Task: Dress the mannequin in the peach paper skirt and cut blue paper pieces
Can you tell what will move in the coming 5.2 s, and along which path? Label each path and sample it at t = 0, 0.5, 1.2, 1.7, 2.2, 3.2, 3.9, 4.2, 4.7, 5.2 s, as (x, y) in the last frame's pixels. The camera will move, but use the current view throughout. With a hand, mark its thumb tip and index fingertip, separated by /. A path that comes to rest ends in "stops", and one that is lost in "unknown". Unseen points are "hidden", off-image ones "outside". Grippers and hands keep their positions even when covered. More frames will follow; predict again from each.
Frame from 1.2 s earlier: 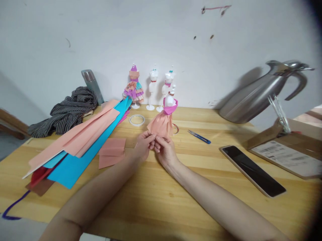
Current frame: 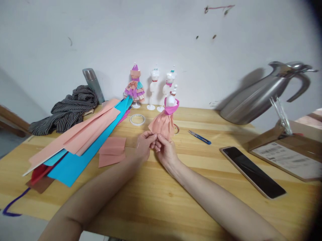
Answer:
left hand: (160, 135)/(156, 137) (160, 136)/(157, 138) (158, 133)/(154, 138) (159, 135)/(156, 139) (162, 136)/(158, 140) (167, 138)/(164, 143) (164, 138)/(161, 139) (166, 139)/(161, 142) (164, 140)/(160, 141) (162, 136)/(158, 141)
right hand: (157, 134)/(157, 140) (158, 134)/(161, 141) (158, 136)/(158, 142) (164, 136)/(162, 142) (161, 137)/(161, 143) (166, 137)/(166, 142) (193, 122)/(197, 129) (174, 118)/(169, 107) (167, 115)/(166, 108) (166, 115)/(167, 110)

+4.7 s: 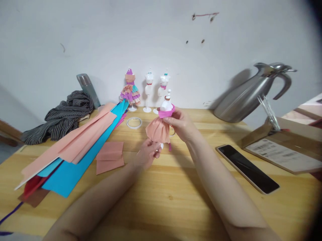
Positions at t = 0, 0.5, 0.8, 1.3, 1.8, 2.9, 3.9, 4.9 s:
left hand: (162, 143)/(157, 144) (159, 139)/(156, 144) (158, 139)/(156, 144) (156, 138)/(155, 144) (156, 138)/(155, 146) (158, 127)/(155, 132) (157, 126)/(154, 131) (160, 139)/(156, 143)

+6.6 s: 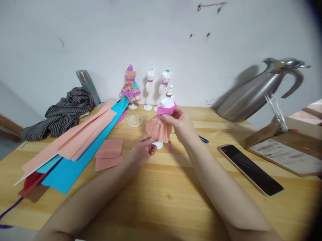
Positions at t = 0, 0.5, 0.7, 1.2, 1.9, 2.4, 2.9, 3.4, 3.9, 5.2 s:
white mannequin with pink top and peach paper skirt: (163, 118) (162, 119) (162, 119) (162, 119) (162, 119) (162, 119) (165, 120) (162, 122) (164, 123) (149, 115)
left hand: (157, 138)/(153, 140) (157, 140)/(152, 139) (156, 139)/(152, 139) (154, 139)/(150, 139) (164, 144)/(161, 145) (160, 139)/(156, 140) (149, 139)/(148, 138) (164, 135)/(161, 117) unknown
right hand: (160, 116)/(162, 111) (160, 117)/(162, 112) (160, 117)/(162, 111) (160, 117)/(161, 112) (159, 117)/(161, 112) (159, 117)/(161, 112) (161, 116)/(163, 110) (157, 122)/(159, 116) (158, 123)/(158, 117) (169, 146)/(169, 147)

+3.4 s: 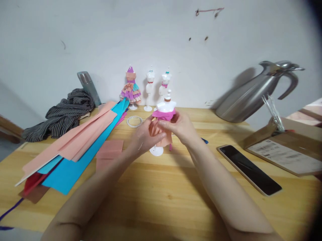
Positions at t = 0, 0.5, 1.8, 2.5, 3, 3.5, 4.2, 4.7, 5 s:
white mannequin with pink top and peach paper skirt: (163, 123) (164, 124) (150, 115) (139, 110) (141, 112) (141, 112) (144, 114) stops
right hand: (157, 122)/(159, 116) (159, 123)/(158, 118) (169, 146)/(169, 147) (148, 127)/(154, 129) (148, 128)/(155, 129) (151, 129)/(158, 129) (151, 130)/(154, 131) (151, 131)/(155, 132) (154, 127)/(158, 129)

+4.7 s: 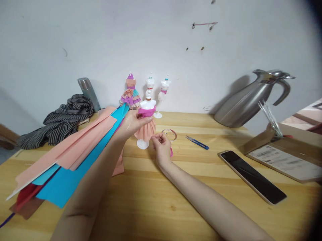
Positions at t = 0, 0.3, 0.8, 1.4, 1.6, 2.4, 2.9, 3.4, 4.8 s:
white mannequin with pink top and peach paper skirt: (146, 121) (146, 122) (149, 123) (147, 124) (148, 127) (148, 127) (140, 121) (142, 121) (155, 126)
left hand: (153, 118)/(147, 120) (153, 118)/(147, 120) (155, 122)/(153, 122) (153, 121)/(150, 122) (153, 126)/(153, 123) (152, 127)/(152, 126) (146, 119)/(146, 114) (147, 119)/(147, 114) (161, 123)/(161, 120)
right hand: (152, 137)/(156, 139) (155, 134)/(158, 135) (155, 131)/(157, 135) (164, 129)/(165, 138) (165, 125)/(163, 129) (156, 136)/(160, 142) (151, 145)/(149, 143) (153, 137)/(154, 137) (159, 126)/(157, 119)

